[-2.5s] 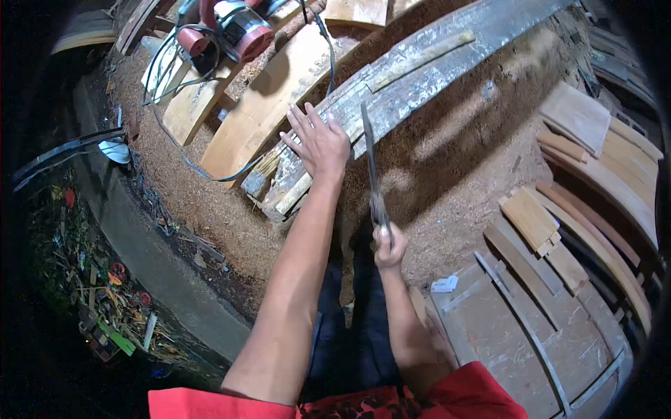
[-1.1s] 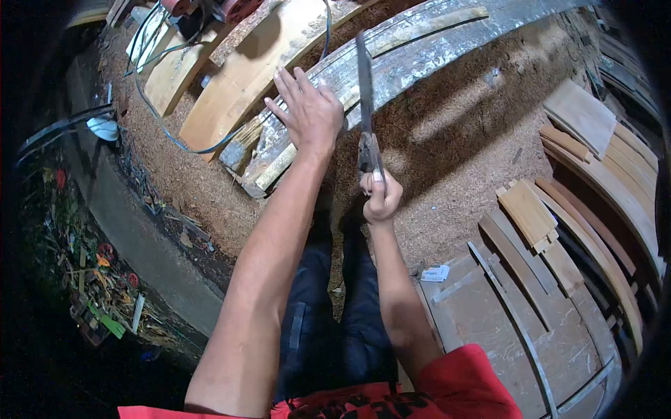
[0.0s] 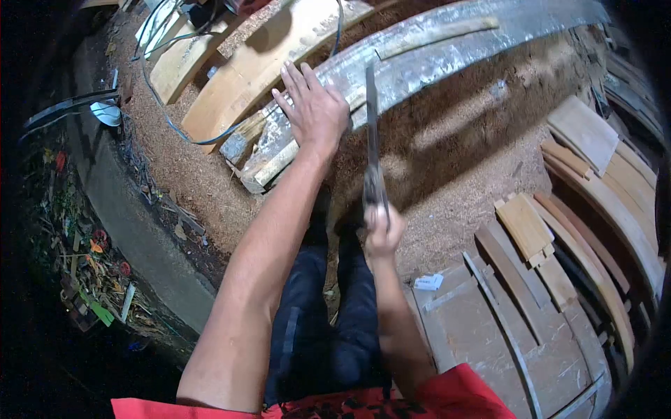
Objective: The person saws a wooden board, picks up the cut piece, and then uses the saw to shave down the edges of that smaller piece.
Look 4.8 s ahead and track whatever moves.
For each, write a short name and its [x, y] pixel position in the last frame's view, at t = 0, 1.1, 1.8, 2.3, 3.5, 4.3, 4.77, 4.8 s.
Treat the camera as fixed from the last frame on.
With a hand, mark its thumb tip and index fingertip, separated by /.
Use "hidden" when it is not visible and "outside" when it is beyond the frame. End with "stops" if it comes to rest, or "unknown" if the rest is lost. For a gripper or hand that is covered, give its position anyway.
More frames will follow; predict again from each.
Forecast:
hand saw: [373, 152] [374, 175] [385, 175] [458, 191] hidden hidden hidden hidden
short pale wooden strip: [307, 136] [305, 134] [305, 137] [288, 157] hidden hidden hidden hidden
left hand: [327, 80]/[297, 61] [334, 88]/[307, 64] [337, 87]/[310, 59] [354, 123]/[352, 101] unknown
right hand: [381, 209]/[371, 220] [378, 229]/[374, 238] [405, 226]/[393, 242] [422, 244]/[419, 253] unknown

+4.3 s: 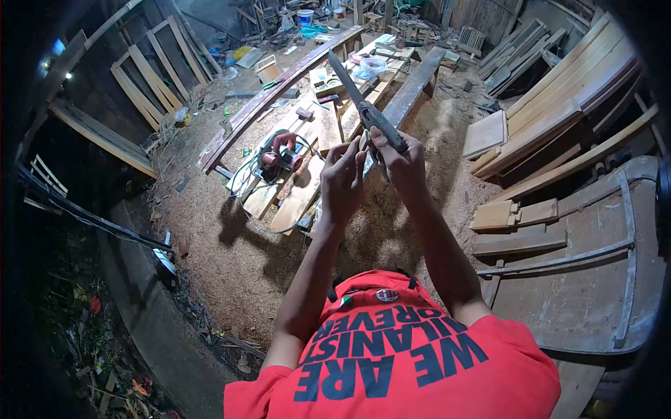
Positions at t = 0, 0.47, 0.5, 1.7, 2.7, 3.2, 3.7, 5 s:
hand saw: [365, 107] [356, 118] [354, 119] [332, 116] [356, 173] [359, 192] [360, 193] [353, 183]
short pale wooden strip: [363, 141] [357, 148] [356, 148] [330, 147] [327, 191] [322, 196] [322, 206] [329, 213]
left hand: [363, 155]/[357, 138] [355, 164]/[350, 146] [354, 163]/[349, 146] [326, 154]/[334, 154] [341, 192]/[341, 191] [332, 199]/[332, 199] [335, 206]/[335, 207] [336, 207]/[339, 209]
right hand: [374, 133]/[373, 145] [367, 141]/[366, 156] [367, 141]/[365, 156] [343, 142]/[340, 147] [363, 190]/[363, 193] [365, 209]/[367, 215] [371, 208]/[370, 214] [375, 183]/[375, 188]

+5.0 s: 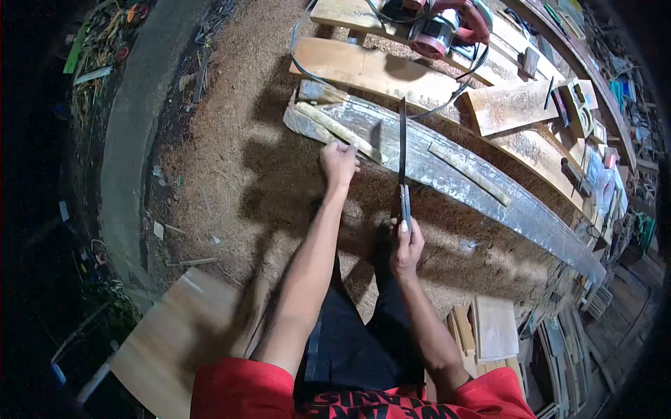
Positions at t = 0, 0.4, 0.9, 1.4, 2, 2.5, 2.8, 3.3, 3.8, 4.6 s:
hand saw: [403, 173] [396, 180] [394, 185] [395, 181] [399, 183] [395, 182] [396, 182] [396, 183] [394, 176] [400, 182]
left hand: [355, 142]/[351, 149] [371, 159]/[348, 132] [379, 163]/[349, 132] [380, 163]/[349, 133] [371, 157]/[348, 132] [380, 162]/[349, 132] [380, 163]/[350, 133] [379, 162]/[349, 131] [367, 154]/[349, 132] [367, 153]/[351, 134]
right hand: [402, 223]/[394, 220] [408, 218]/[406, 228] [406, 223]/[406, 232] [409, 219]/[411, 231] stops

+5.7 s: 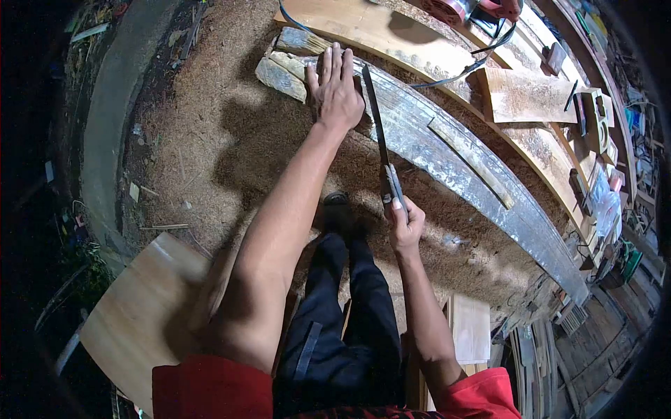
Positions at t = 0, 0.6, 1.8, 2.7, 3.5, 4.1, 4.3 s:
hand saw: [383, 150] [381, 150] [391, 168] [389, 170] [390, 168] [393, 170] [391, 156]
short pale wooden strip: [325, 87] [321, 84] [337, 96] stops
left hand: [348, 85]/[346, 48] [349, 78]/[337, 46] [349, 80]/[315, 64] [351, 81]/[319, 64] unknown
right hand: [395, 200]/[394, 216] [390, 200]/[388, 214] [399, 218]/[396, 229] [397, 220]/[394, 234] [399, 217]/[398, 232] [402, 212]/[401, 229] [402, 207]/[399, 222]

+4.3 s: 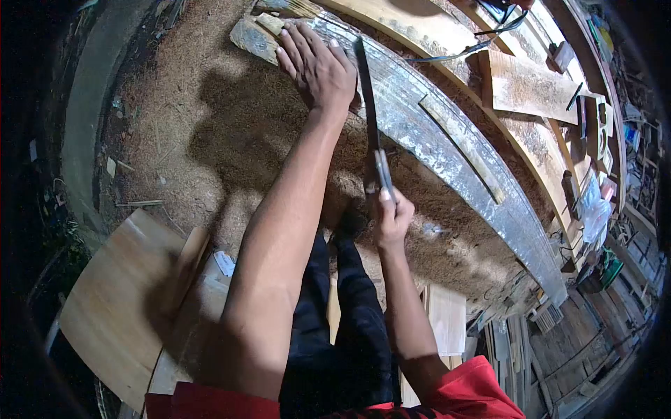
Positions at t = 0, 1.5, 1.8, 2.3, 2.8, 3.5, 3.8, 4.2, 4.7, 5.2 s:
hand saw: [374, 133] [376, 155] [377, 153] [377, 163] [380, 175] [381, 174] [380, 165] [379, 144] [386, 175] [384, 168]
short pale wooden strip: [313, 58] [313, 59] [312, 57] [315, 61] [326, 65] stops
left hand: [334, 41]/[300, 21] [337, 35]/[299, 19] [339, 37]/[300, 21] [351, 55]/[315, 32] [351, 70]/[334, 36] [338, 36]/[303, 16] stops
right hand: [383, 192]/[379, 208] [381, 198]/[373, 209] [386, 205]/[382, 222] [383, 219]/[381, 233] [380, 230]/[380, 243] [388, 228]/[384, 241] [385, 217]/[378, 226] [383, 201]/[377, 212] [388, 228]/[379, 233] [386, 226]/[378, 229]

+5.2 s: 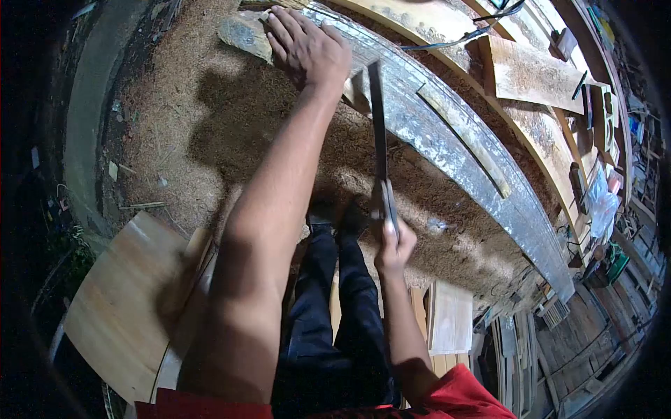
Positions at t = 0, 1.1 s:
hand saw: [382, 162] [382, 130]
right hand: [386, 224]/[377, 227] [393, 192]/[387, 206]

